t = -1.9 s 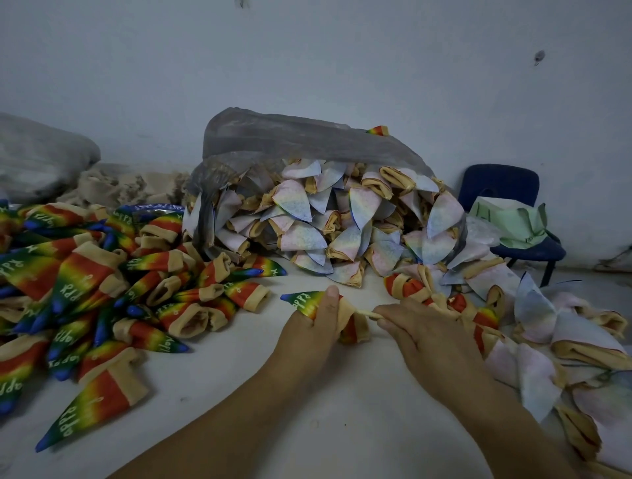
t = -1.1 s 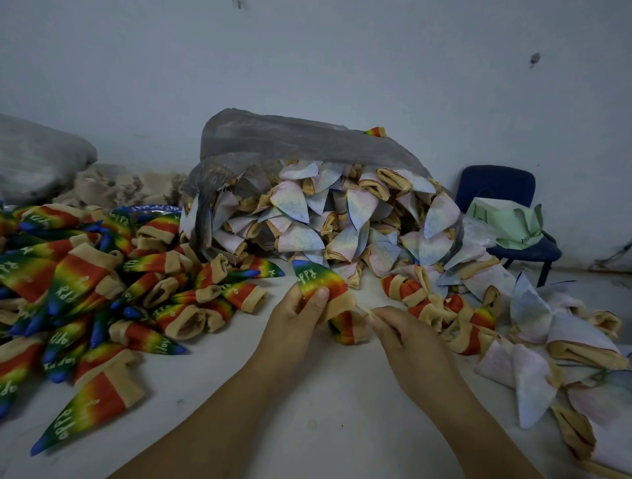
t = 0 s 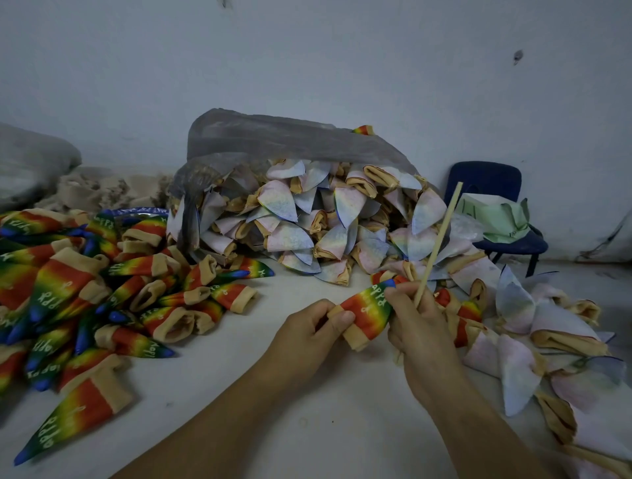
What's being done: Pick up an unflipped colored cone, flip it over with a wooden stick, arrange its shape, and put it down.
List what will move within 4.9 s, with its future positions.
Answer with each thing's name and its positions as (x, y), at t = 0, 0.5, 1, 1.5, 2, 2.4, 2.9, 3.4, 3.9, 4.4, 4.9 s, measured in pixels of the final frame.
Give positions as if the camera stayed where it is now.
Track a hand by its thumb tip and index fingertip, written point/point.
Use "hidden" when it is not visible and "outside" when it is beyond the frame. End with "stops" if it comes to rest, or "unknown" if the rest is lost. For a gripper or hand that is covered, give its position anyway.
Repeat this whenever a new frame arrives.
wooden stick: (433, 259) (390, 253) (356, 266) (358, 273) (356, 273) (319, 295) (330, 323) (342, 323) (315, 327) (336, 324) (336, 326)
rainbow fabric cone: (367, 314) (348, 311) (339, 314) (341, 307) (338, 308) (270, 301) (268, 303) (292, 318) (287, 319) (295, 325) (296, 321)
left hand: (352, 306)/(348, 327) (355, 306)/(358, 284) (346, 304)/(351, 308) (337, 297)/(346, 294) (344, 296)/(348, 295) (272, 278)/(282, 271) (249, 271)/(281, 275) (291, 268)/(292, 302) (266, 267)/(280, 303) (286, 279)/(292, 315) (277, 274)/(298, 311)
right hand: (386, 286)/(389, 295) (358, 298)/(369, 305) (347, 310)/(355, 317) (351, 309)/(349, 310) (348, 309)/(344, 312) (355, 315)/(347, 338) (357, 326)/(358, 337) (352, 326)/(338, 326) (323, 334)/(325, 361) (347, 328)/(347, 337) (339, 329)/(344, 344)

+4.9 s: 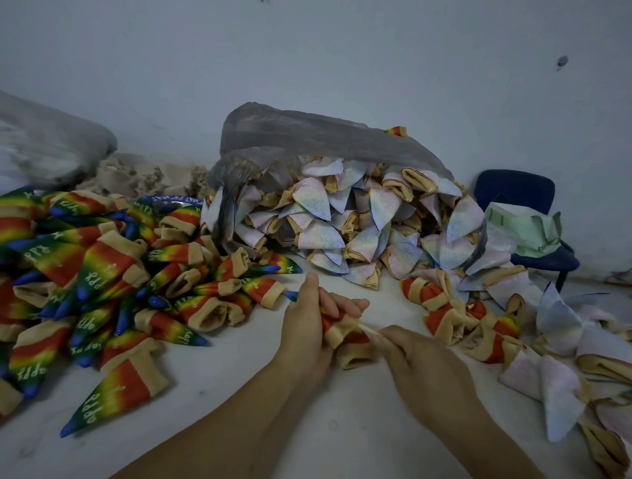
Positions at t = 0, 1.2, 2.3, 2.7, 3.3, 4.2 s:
wooden stick: (369, 330) (403, 301) (393, 275) (408, 272) (390, 258) (376, 273)
rainbow fabric cone: (329, 321) (310, 287) (316, 282) (231, 259) stops
rainbow fabric cone with pale lining: (320, 237) (320, 237) (320, 237) (320, 237) (347, 225) (373, 333)
left hand: (311, 272)/(334, 311) (286, 260)/(291, 263) (289, 257)/(318, 273) (360, 269)/(370, 264) (340, 227)/(344, 222) (363, 295)/(365, 315)
right hand: (375, 334)/(375, 349) (439, 317)/(433, 322) (406, 307)/(395, 330) (421, 305)/(410, 327) (421, 300)/(404, 320) (374, 313)/(373, 302)

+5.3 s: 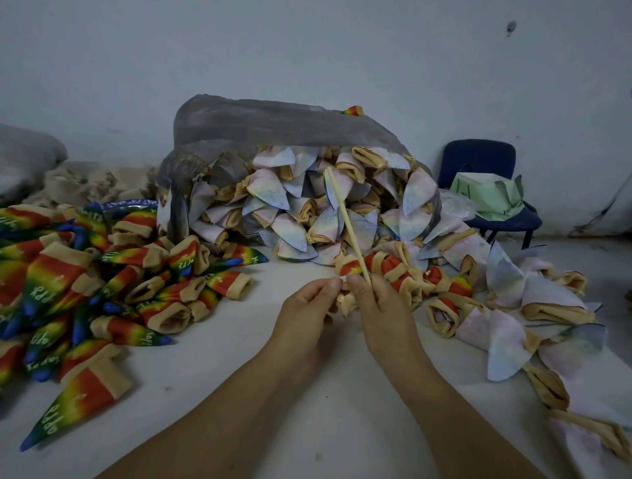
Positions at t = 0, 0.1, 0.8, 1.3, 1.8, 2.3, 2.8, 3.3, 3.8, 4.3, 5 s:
wooden stick: (350, 229) (357, 227) (353, 238) (373, 235) (388, 241) (369, 231) (388, 232) (340, 245) (310, 303) (315, 304) (316, 302)
rainbow fabric cone with pale lining: (343, 298) (346, 296) (339, 283) (341, 287) (339, 288) (325, 271) (336, 284) (301, 284) (260, 285) (271, 288) (282, 285)
left hand: (334, 277)/(349, 283) (334, 276)/(350, 291) (326, 272)/(334, 274) (328, 275)/(334, 278) (323, 272)/(331, 277) (311, 273)/(321, 272) (317, 276)/(330, 278) (298, 263)/(305, 265) (268, 255)/(275, 257) (280, 255)/(271, 282) (301, 266)/(307, 277)
right hand: (352, 273)/(351, 295) (358, 268)/(356, 298) (339, 281)/(340, 289) (346, 288)/(348, 294) (356, 286)/(354, 289) (345, 284)/(340, 289) (356, 282)/(355, 290) (340, 283)/(334, 308) (343, 312)/(363, 334) (329, 308)/(360, 334) (328, 304)/(334, 327)

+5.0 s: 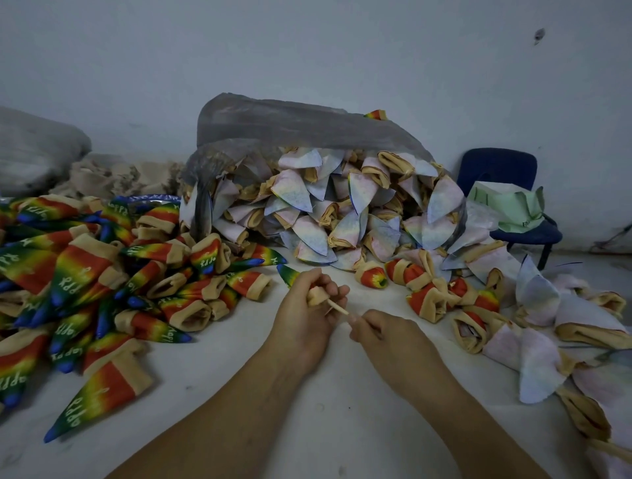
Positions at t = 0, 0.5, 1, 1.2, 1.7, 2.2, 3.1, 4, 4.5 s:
wooden stick: (339, 308) (357, 299) (360, 306) (363, 308) (346, 311) (348, 307) (357, 293) (352, 308) (375, 280)
rainbow fabric cone with pale lining: (307, 289) (319, 280) (318, 291) (318, 293) (309, 288) (307, 290) (321, 273) (320, 269) (318, 264)
left hand: (325, 270)/(331, 282) (311, 263)/(344, 267) (325, 263)/(362, 292) (322, 267)/(363, 299) (318, 271)/(362, 302) (319, 276)/(364, 303) (316, 265)/(325, 266) (313, 267)/(331, 263) (309, 259)/(323, 282)
right hand: (352, 311)/(356, 335) (368, 306)/(365, 325) (372, 311)/(369, 332) (374, 313)/(366, 318) (354, 315)/(349, 341) (355, 310)/(353, 330) (368, 302)/(360, 319) (364, 313)/(352, 304) (396, 290)/(389, 293)

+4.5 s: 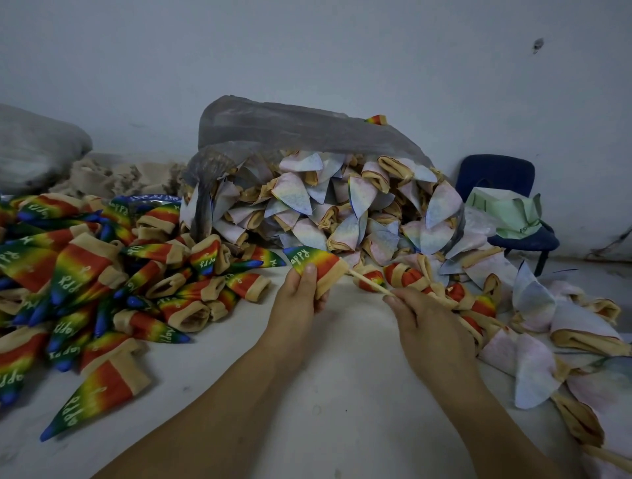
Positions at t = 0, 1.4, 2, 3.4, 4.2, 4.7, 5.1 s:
wooden stick: (373, 283) (360, 282) (373, 283) (339, 268) (384, 245) (383, 247) (378, 253)
rainbow fabric cone with pale lining: (317, 267) (301, 267) (317, 265) (341, 312) (355, 311) (355, 306) (353, 298)
left hand: (308, 262)/(322, 285) (307, 260)/(325, 292) (318, 262)/(329, 292) (339, 272)/(342, 295) (362, 297)/(368, 289) (348, 298)/(361, 283) (362, 290)/(374, 286)
right hand: (394, 294)/(387, 297) (385, 302)/(376, 307) (396, 294)/(389, 296) (354, 299)/(367, 321) (366, 294)/(370, 300) (367, 294)/(372, 302) (371, 292)/(383, 315)

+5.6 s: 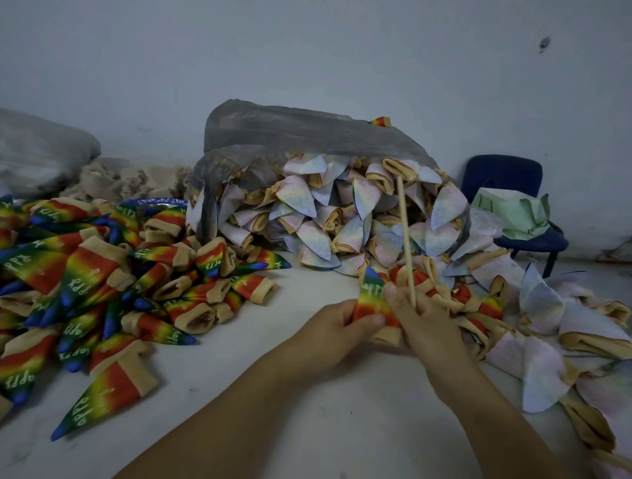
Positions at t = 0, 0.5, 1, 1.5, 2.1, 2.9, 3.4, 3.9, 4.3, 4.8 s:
wooden stick: (407, 242) (445, 241) (397, 250) (390, 261) (400, 245) (381, 247) (384, 253) (379, 243) (375, 260) (365, 286)
rainbow fabric cone with pale lining: (377, 308) (397, 313) (376, 292) (363, 335) stops
rainbow fabric cone: (254, 287) (254, 287) (254, 287) (276, 289) (371, 297) (375, 327) (366, 308) (342, 293) (346, 302) (352, 311)
left hand: (383, 311)/(390, 316) (390, 299)/(390, 336) (365, 290)/(369, 289) (265, 290)/(277, 288) (348, 282)/(359, 279) (373, 290)/(371, 310) (366, 290)/(370, 284) (340, 268)/(344, 269) (347, 272)/(352, 274) (270, 295)/(266, 284)
right hand: (392, 284)/(378, 296) (402, 276)/(390, 279) (377, 292)/(365, 300) (396, 289)/(391, 309) (374, 294)/(379, 297) (378, 294)/(373, 305) (371, 298)/(377, 314) (369, 299)/(360, 312) (368, 303)/(363, 320) (368, 312)/(391, 337)

